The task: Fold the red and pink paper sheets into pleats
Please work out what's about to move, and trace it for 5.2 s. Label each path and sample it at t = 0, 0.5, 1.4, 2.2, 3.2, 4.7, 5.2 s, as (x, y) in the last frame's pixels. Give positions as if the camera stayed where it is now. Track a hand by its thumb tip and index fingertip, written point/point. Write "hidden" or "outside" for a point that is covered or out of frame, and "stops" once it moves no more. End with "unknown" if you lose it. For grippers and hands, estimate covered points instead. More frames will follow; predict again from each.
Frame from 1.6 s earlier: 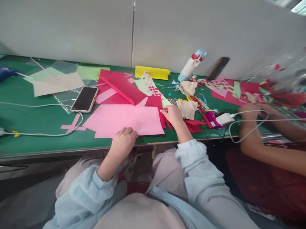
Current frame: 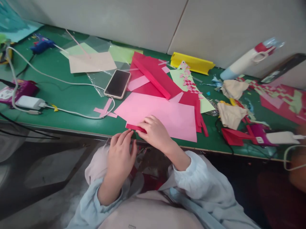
narrow folded red paper strip: (140, 129) (140, 128) (141, 126) (154, 115) stops
left hand: (134, 141)/(134, 132) (134, 141)/(134, 131) (133, 140)/(132, 131) (128, 141)/(128, 134) (129, 136)/(125, 124) (126, 134)/(127, 128) (132, 152)/(135, 137)
right hand: (138, 130)/(137, 129) (137, 129)/(136, 128) (138, 127)/(137, 125) (139, 136)/(139, 129) (142, 127)/(140, 125) (143, 131)/(142, 133) (139, 133)/(141, 134)

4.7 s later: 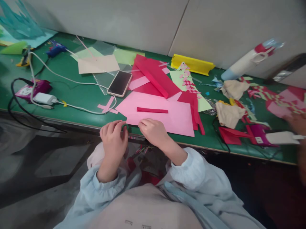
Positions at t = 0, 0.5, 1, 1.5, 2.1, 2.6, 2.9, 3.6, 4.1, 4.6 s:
large pink paper sheet: (161, 116) (159, 116) (158, 114) (158, 112) (158, 108) (158, 108) (158, 107) (157, 108) stops
narrow folded red paper strip: (153, 111) (153, 111) (153, 111) (153, 111) (153, 111) (142, 114) (141, 115) (140, 118) (137, 120) (134, 126)
left hand: (125, 128)/(126, 123) (131, 145)/(133, 131) (133, 143)/(133, 128) (136, 141)/(133, 126) (136, 139)/(134, 126) (137, 140)/(133, 127) (137, 140)/(133, 127) (136, 141)/(133, 128) stops
right hand: (141, 126)/(141, 128) (138, 128)/(139, 129) (137, 126)/(143, 130) (138, 124)/(143, 128) (142, 120)/(145, 123) (143, 115)/(142, 116) (142, 117)/(140, 113) (140, 119)/(139, 119) (139, 119)/(137, 120) (134, 125)/(131, 120)

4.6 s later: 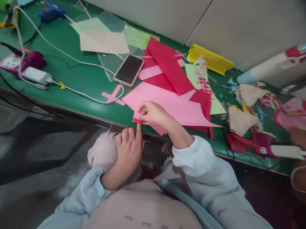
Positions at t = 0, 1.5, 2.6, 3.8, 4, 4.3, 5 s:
narrow folded red paper strip: (142, 122) (148, 119) (173, 98) stops
right hand: (141, 119)/(138, 114) (145, 114)/(142, 110) (143, 120)/(148, 124) (154, 123)/(161, 129) (155, 124)/(162, 129) (155, 124)/(163, 129) (155, 123)/(165, 127)

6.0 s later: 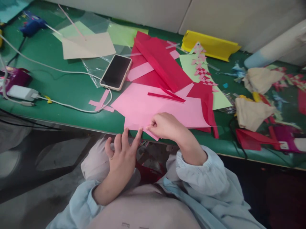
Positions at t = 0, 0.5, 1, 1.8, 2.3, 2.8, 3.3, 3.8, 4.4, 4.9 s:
left hand: (132, 145)/(140, 129) (139, 147)/(139, 129) (137, 145)/(139, 128) (138, 145)/(136, 128) (136, 144)/(134, 127) (135, 144)/(138, 127) (140, 145)/(146, 129) (144, 145)/(143, 128) (146, 144)/(151, 128) (146, 144)/(151, 128)
right hand: (149, 127)/(159, 134) (149, 128)/(158, 133) (154, 130)/(162, 135) (156, 128)/(163, 133) (157, 128)/(164, 132) (157, 128)/(164, 133) (157, 127)/(163, 133) (156, 127)/(161, 133) (164, 129)/(170, 133) (165, 128)/(172, 133)

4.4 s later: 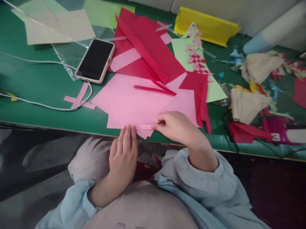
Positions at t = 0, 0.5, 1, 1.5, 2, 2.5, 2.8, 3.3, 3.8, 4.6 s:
large pink paper sheet: (152, 105) (152, 106) (152, 105) (152, 106) (153, 106) (150, 109) (151, 110) (150, 110) (150, 109) (149, 112)
left hand: (133, 144)/(137, 126) (134, 143)/(136, 126) (133, 143)/(136, 126) (133, 143)/(136, 125) (137, 143)/(147, 129) (119, 146)/(109, 127) (119, 145)/(108, 127) (130, 149)/(128, 129) (134, 150)/(135, 131) (136, 148)/(142, 131)
right hand: (153, 126)/(160, 130) (154, 124)/(161, 130) (154, 124)/(162, 129) (155, 124)/(161, 129) (153, 125)/(161, 129) (150, 130)/(160, 136) (149, 131)/(159, 136) (149, 130)/(156, 135) (149, 130)/(156, 136) (160, 132)/(165, 138)

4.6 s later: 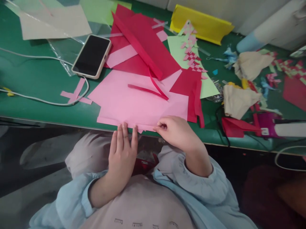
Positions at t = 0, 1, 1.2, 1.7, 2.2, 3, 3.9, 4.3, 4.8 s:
left hand: (132, 143)/(138, 125) (122, 140)/(115, 121) (119, 138)/(113, 120) (120, 138)/(115, 120) (120, 137)/(114, 119) (131, 142)/(132, 123) (142, 142)/(143, 125) (141, 142)/(150, 126) (143, 142)/(154, 127)
right hand: (156, 127)/(160, 133) (156, 128)/(161, 133) (156, 128)/(161, 132) (148, 126)/(154, 132) (150, 125)/(155, 131) (147, 124)/(152, 130) (157, 127)/(162, 132) (157, 127)/(163, 132) (166, 129)/(172, 134)

